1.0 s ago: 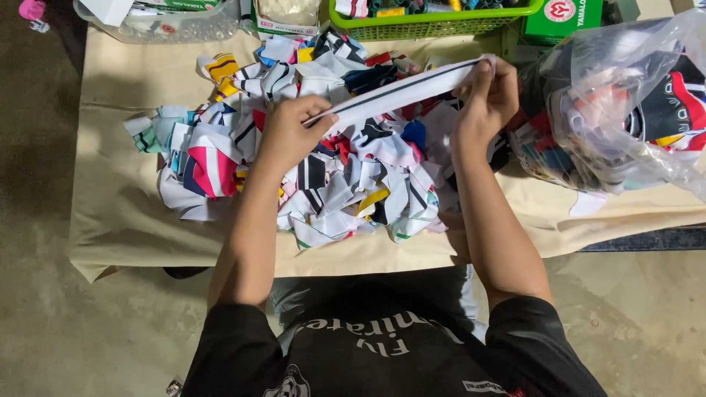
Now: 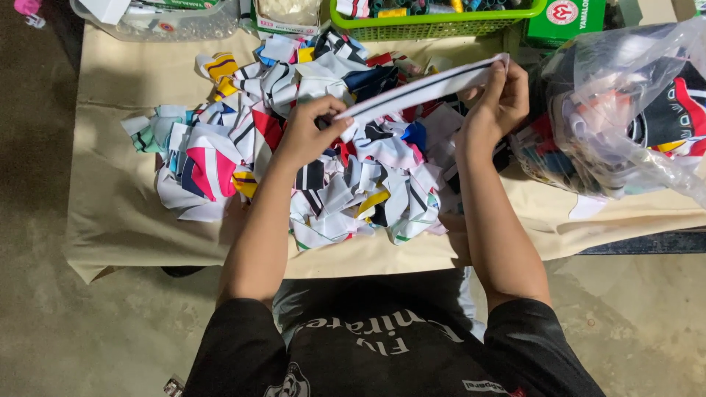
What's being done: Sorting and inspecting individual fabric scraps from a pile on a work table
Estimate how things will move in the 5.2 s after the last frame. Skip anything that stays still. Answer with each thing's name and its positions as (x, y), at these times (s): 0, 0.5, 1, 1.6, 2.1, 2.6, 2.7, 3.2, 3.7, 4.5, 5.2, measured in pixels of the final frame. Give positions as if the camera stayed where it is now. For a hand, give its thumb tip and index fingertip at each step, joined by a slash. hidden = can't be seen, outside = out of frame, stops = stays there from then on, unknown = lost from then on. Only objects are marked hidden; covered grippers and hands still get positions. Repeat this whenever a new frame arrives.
white fabric strip with black stripe: (419, 89) (374, 111) (364, 117) (371, 123) (373, 101) (364, 113) (361, 114) (374, 122) (376, 123) (362, 118) (367, 119)
left hand: (351, 123)/(350, 120) (363, 110)/(358, 108) (360, 109)/(363, 108) (344, 103)/(352, 96) (335, 98)/(341, 99) (359, 113)/(363, 113) (360, 113)/(364, 112) (375, 121)/(377, 121) (374, 123)/(381, 114) (366, 126)/(369, 123) (362, 122)/(368, 111)
right hand: (501, 68)/(489, 69) (399, 97)/(397, 97) (378, 120)/(373, 102) (374, 142)/(380, 134) (396, 100)/(395, 108) (368, 119)/(369, 111) (371, 120)/(365, 113) (376, 132)/(366, 114) (383, 134)/(378, 124) (369, 131)/(369, 124) (371, 127)/(371, 115)

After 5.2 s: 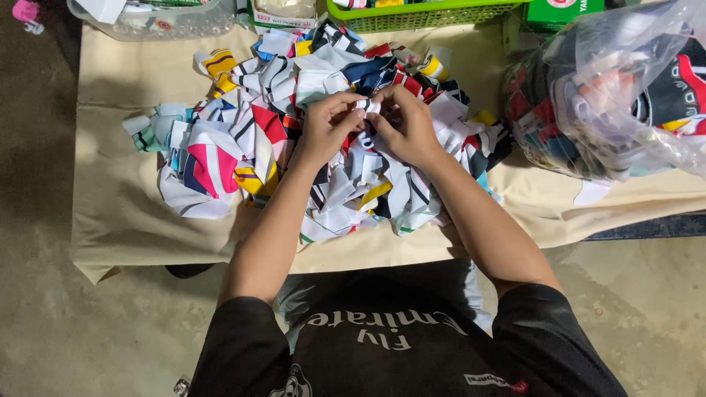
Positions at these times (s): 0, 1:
left hand: (363, 111)/(368, 100) (377, 127)/(375, 130)
right hand: (372, 116)/(372, 103) outside

